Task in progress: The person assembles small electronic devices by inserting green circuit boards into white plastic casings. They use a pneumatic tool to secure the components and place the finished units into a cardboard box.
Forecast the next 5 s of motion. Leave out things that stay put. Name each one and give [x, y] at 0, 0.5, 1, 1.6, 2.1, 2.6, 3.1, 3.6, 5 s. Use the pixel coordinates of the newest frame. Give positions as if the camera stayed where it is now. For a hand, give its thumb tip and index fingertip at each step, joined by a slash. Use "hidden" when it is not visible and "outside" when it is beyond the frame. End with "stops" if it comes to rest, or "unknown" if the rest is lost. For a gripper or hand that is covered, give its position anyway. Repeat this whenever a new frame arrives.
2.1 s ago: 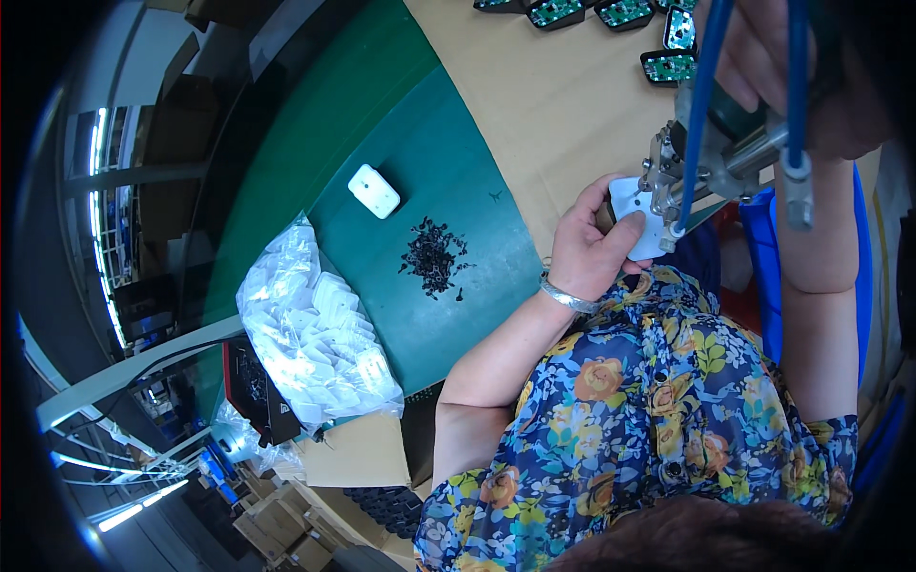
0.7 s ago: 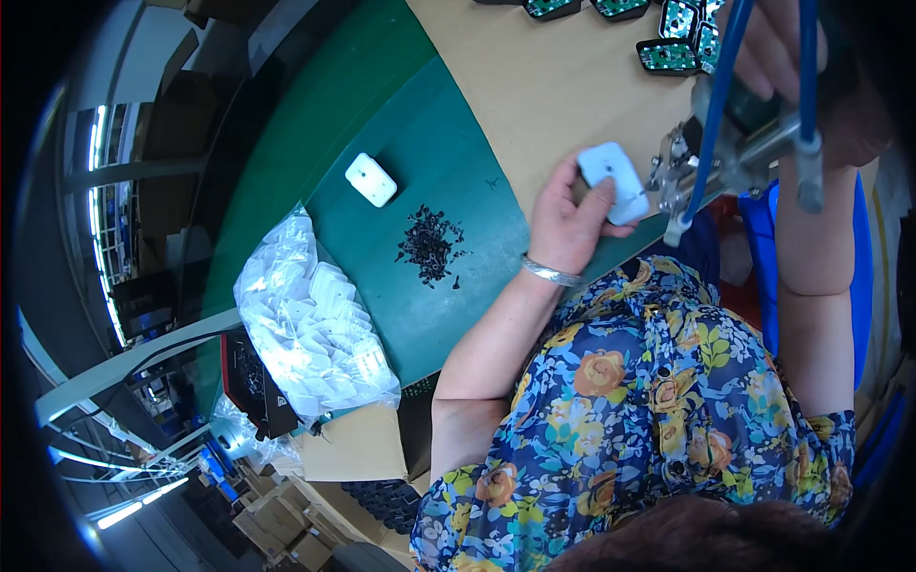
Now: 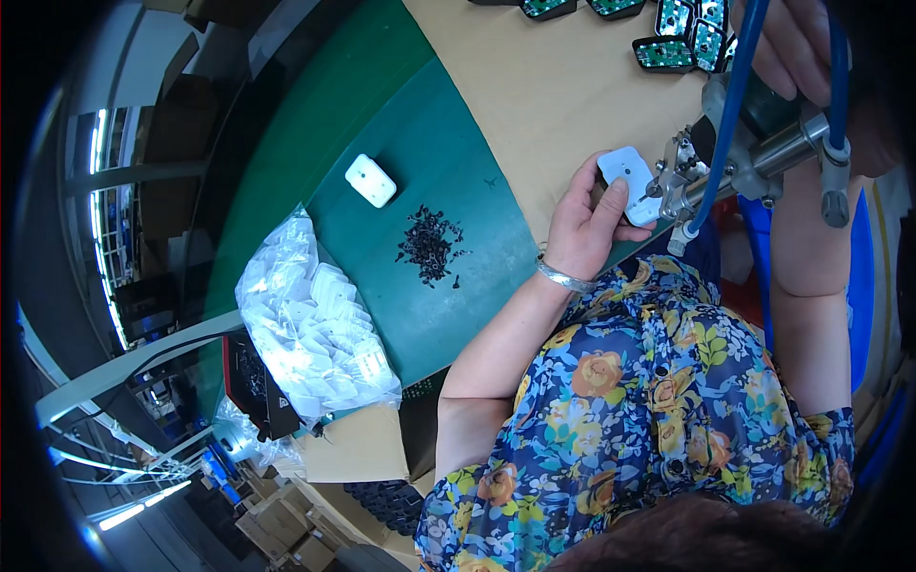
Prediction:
green pneumatic screwdriver: [761, 117] [743, 130] [810, 102] outside hidden hidden hidden hidden hidden
assembled black device with white cover: [630, 186] [629, 191] [482, 167] [428, 130] [431, 107] stops
white plastic cover: hidden hidden hidden hidden hidden hidden hidden [787, 185] [743, 167]
left hand: [622, 180]/[626, 163] [625, 190]/[618, 160] [477, 156]/[462, 136] [427, 129]/[406, 114] [513, 127]/[501, 99] [717, 214]/[729, 195] [719, 220]/[729, 200] [764, 209]/[757, 187] [640, 103]/[605, 64]

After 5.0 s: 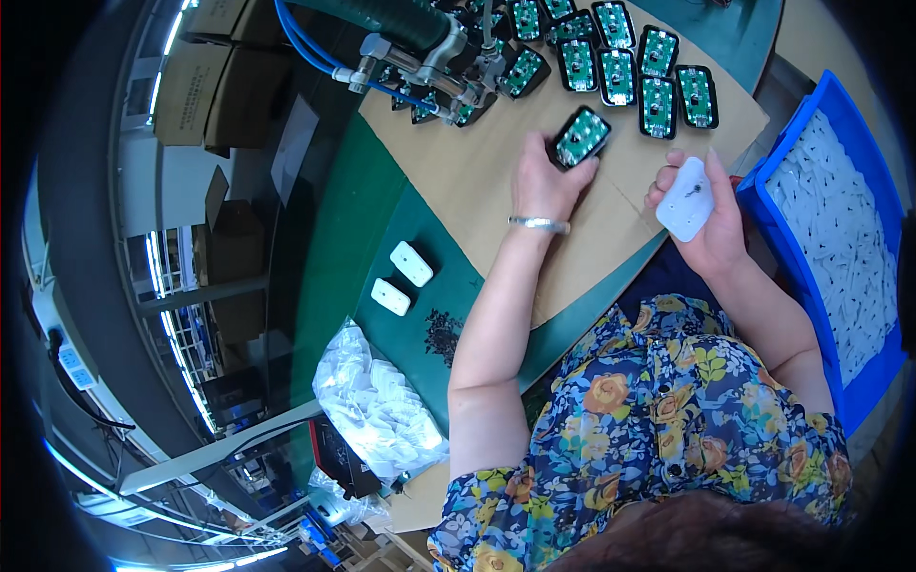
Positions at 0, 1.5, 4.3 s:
green pneumatic screwdriver: [401, 26] [401, 26] [589, 173]
black casing with green circuit board: [580, 137] [618, 231] [586, 273]
white plastic cover: [686, 199] hidden [598, 265]
left hand: [590, 166]/[551, 141] [633, 258]/[594, 186] [600, 258]/[595, 240]
right hand: [712, 152]/[670, 159] [656, 178]/[592, 188] [672, 115]/[490, 36]

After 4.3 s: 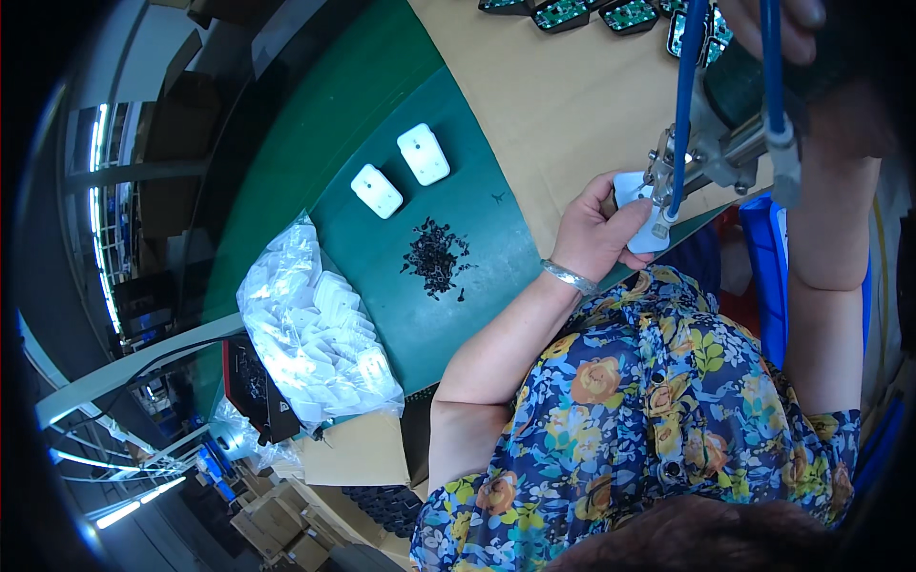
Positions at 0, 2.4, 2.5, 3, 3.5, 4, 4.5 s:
green pneumatic screwdriver: [744, 97] [778, 125] [771, 126] [732, 57] [688, 1] outside outside
black casing with green circuit board: [630, 214] [637, 194] [630, 194] [532, 234] [357, 232] [390, 214] [390, 214]
white plastic cover: [641, 212] [643, 188] [635, 188] [535, 230] [357, 227] [391, 214] [391, 214]
black casing with green circuit board: [752, 95] [752, 95] [752, 95] [752, 95] [752, 95] [752, 95] [667, 46]
left hand: [652, 203]/[640, 186] [629, 187]/[633, 168] [625, 184]/[625, 166] [542, 205]/[532, 174] [349, 222]/[344, 221] [633, 183]/[620, 137] [671, 72]/[640, 24]

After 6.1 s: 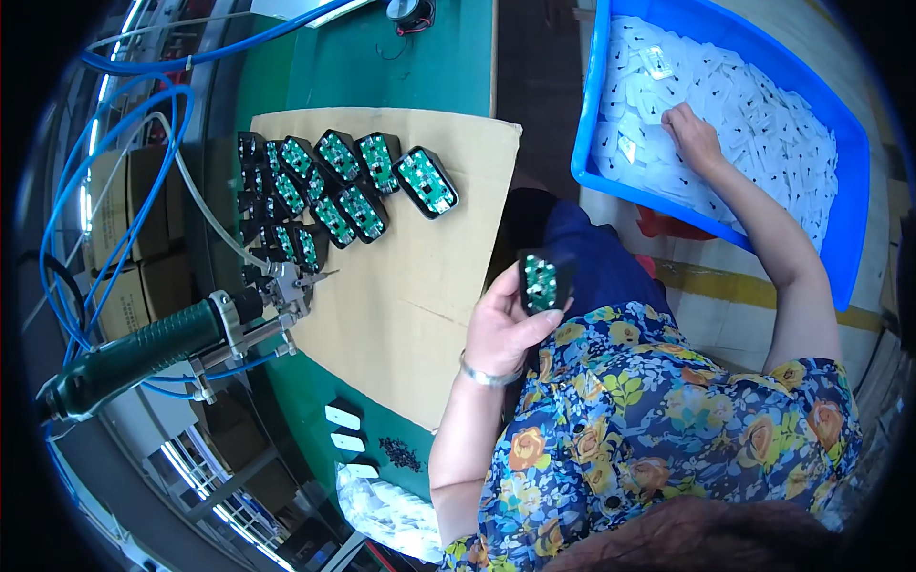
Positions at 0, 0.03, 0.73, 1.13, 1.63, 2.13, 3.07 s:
black casing with green circuit board: [544, 282] [551, 282] [534, 322] [518, 335] [463, 364] [496, 336] [492, 344]
white plastic cover: hidden hidden [562, 297] [544, 278] [526, 313] hidden hidden
left hand: [559, 318]/[542, 255] [566, 319]/[553, 257] [530, 354]/[543, 293] [522, 367]/[522, 308] [456, 376]/[428, 332] [523, 343]/[473, 324] [509, 358]/[467, 337]
right hand: [667, 125]/[670, 122] [670, 129]/[673, 125] [622, 323]/[606, 230] [587, 259]/[531, 241] [564, 241]/[485, 286] [534, 258]/[458, 294] [516, 283]/[461, 309]

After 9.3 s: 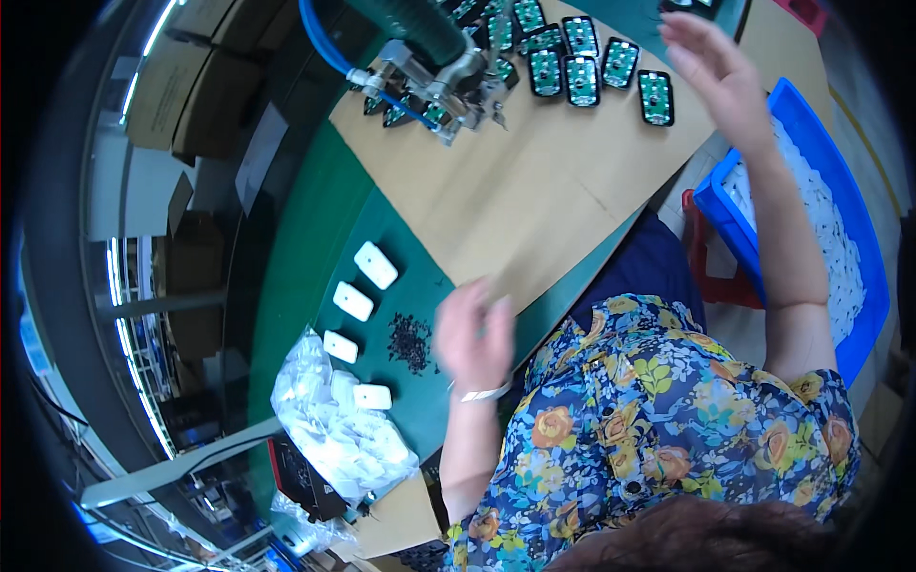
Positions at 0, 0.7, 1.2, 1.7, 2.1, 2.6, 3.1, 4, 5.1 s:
black casing with green circuit board: [655, 97] [677, 166] [677, 205] [678, 218] [672, 245] [621, 228] [635, 221] [579, 258] [547, 304]
white plastic cover: hidden hidden hidden hidden [691, 237] [675, 199] [648, 216] [586, 253] [550, 299]
left hand: [492, 306]/[477, 291] [627, 148]/[653, 144] [652, 185]/[663, 181] [659, 204]/[666, 194] [660, 217]/[671, 222] [609, 220]/[617, 202] [649, 239]/[618, 179] [583, 258]/[566, 210] [548, 294]/[541, 268]
right hand: [653, 65]/[653, 16] [651, 196]/[690, 120] [755, 127]/[779, 133] [759, 133]/[777, 131] [710, 262]/[701, 213] [716, 161]/[679, 157] [689, 179]/[620, 164] [609, 255]/[589, 204] unknown

